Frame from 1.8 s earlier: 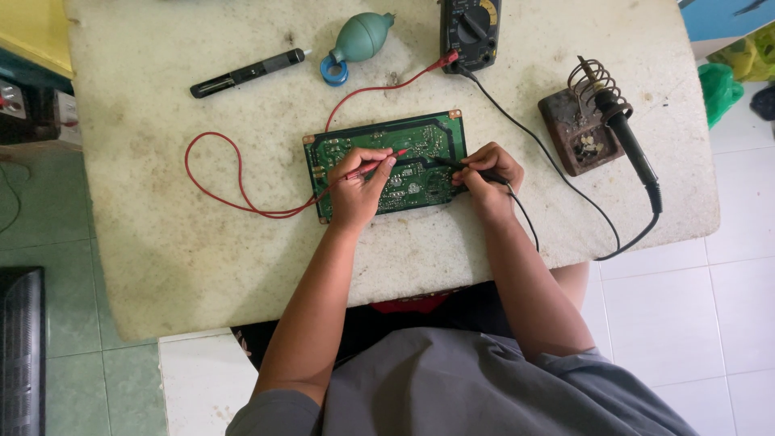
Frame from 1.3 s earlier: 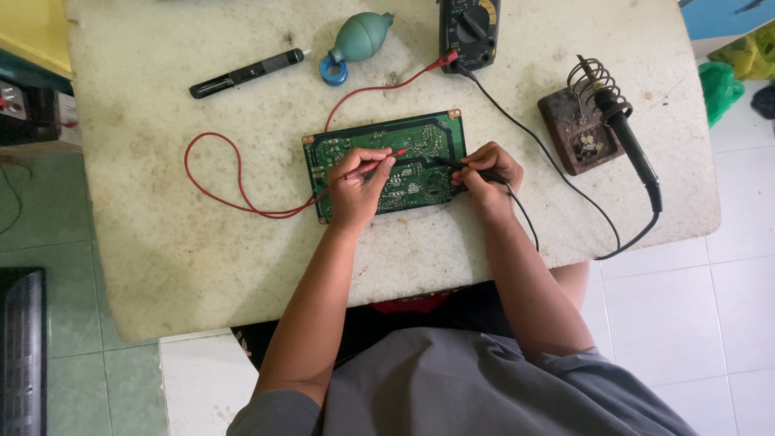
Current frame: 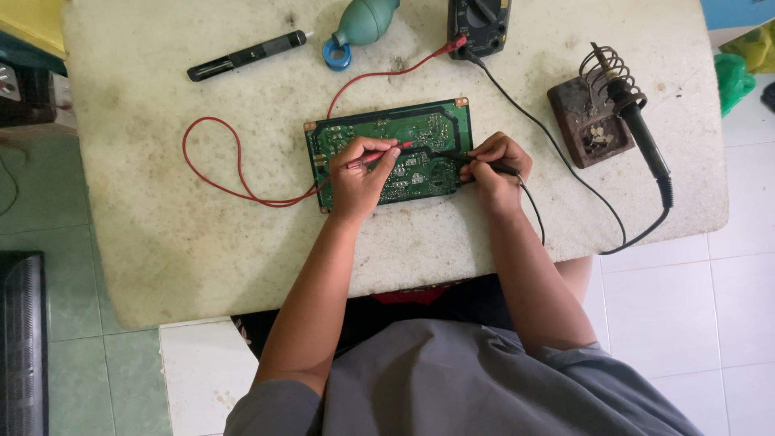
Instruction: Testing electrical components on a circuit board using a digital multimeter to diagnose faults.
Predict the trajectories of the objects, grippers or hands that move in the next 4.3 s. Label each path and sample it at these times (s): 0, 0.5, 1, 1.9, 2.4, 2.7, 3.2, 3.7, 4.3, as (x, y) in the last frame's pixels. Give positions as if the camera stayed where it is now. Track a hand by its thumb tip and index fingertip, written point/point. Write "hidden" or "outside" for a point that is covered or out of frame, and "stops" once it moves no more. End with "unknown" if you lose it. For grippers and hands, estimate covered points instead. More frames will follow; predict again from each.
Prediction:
red multimeter probe: (378, 155) (381, 157) (383, 158) (382, 158) (382, 157) (381, 157) (382, 157) (387, 160) (398, 152)
black multimeter probe: (478, 162) (482, 161) (482, 161) (482, 161) (497, 155) stops
left hand: (399, 148)/(391, 148) (403, 153)/(395, 150) (405, 152)/(397, 152) (403, 154)/(397, 152) (404, 153)/(396, 151) (404, 153)/(396, 151) (404, 153)/(396, 150) (407, 154)/(401, 152) (420, 146)/(413, 143)
right hand: (475, 161)/(482, 165) (473, 161)/(481, 164) (474, 161)/(482, 164) (474, 160)/(482, 164) (492, 155)/(504, 159) (496, 157)/(511, 164) (496, 158)/(510, 165) (497, 156)/(508, 162) (494, 155)/(505, 159)

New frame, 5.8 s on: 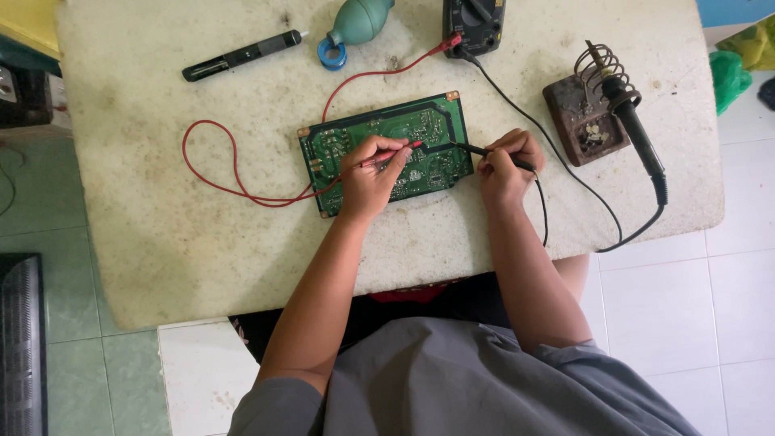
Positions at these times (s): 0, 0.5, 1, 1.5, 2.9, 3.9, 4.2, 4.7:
right hand: (490, 154)/(502, 159) (489, 155)/(501, 159) (475, 147)/(483, 152) stops

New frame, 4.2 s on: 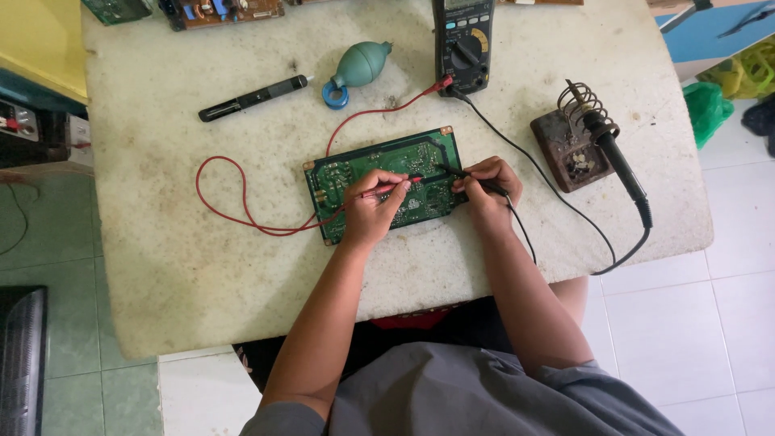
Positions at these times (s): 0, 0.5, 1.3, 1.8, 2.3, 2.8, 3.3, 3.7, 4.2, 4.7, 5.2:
black multimeter probe: (475, 180) (474, 180) (474, 180) (473, 180) (474, 179) (491, 184) (498, 212) (486, 213) stops
right hand: (467, 177)/(474, 179) (468, 176)/(474, 179) (468, 176)/(475, 178) (468, 176)/(475, 179) (468, 177)/(475, 179) (484, 181)/(493, 181) (488, 211)/(499, 213) (480, 209)/(485, 212) stops

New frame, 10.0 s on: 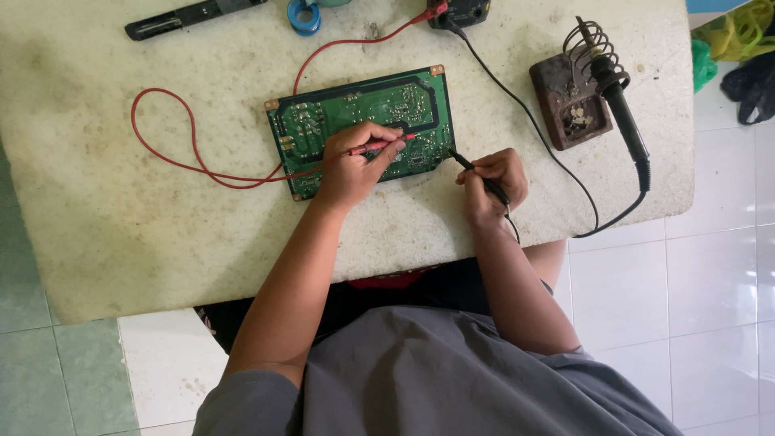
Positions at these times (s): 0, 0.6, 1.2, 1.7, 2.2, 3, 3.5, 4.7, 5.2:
red multimeter probe: (381, 144) (381, 144) (381, 144) (382, 144) (381, 144) (394, 149) stops
left hand: (405, 142)/(396, 140) (404, 141)/(396, 139) (405, 142)/(396, 140) (406, 141)/(396, 140) (407, 141)/(396, 140) (418, 144)/(410, 144) stops

